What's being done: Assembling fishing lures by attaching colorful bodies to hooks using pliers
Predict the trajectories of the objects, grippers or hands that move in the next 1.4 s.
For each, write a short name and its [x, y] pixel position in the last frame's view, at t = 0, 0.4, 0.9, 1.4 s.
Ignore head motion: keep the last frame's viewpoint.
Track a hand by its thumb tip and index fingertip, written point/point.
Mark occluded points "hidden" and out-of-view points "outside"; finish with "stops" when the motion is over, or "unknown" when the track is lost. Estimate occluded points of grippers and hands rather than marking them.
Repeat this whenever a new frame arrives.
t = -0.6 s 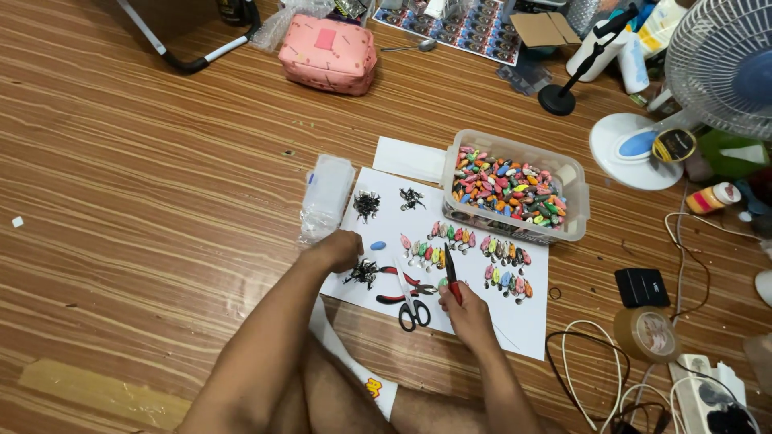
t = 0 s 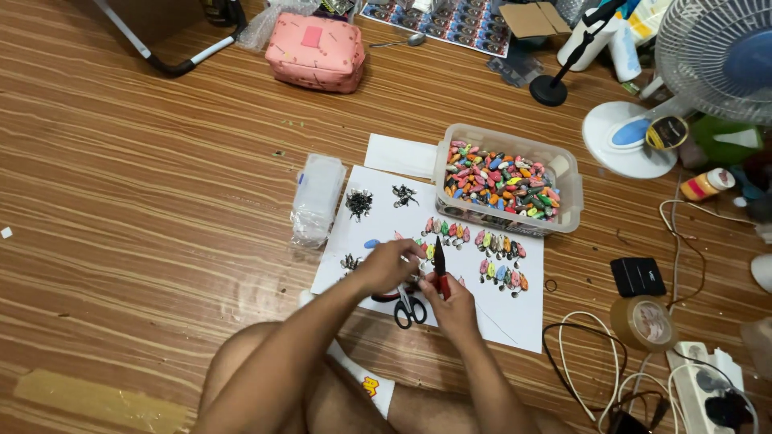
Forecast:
red-handled pliers with long black jaws: [440, 266] [471, 265] [439, 284] [447, 276]
small pliers with curved red and black handles: [401, 291] [401, 291] [391, 270] [388, 272]
left hand: [415, 264]/[423, 259] [390, 299]/[382, 281] [377, 278]/[369, 275] [373, 256]/[371, 277]
right hand: [421, 285]/[424, 284] [449, 281]/[450, 285] [423, 303]/[424, 307] [431, 295]/[431, 299]

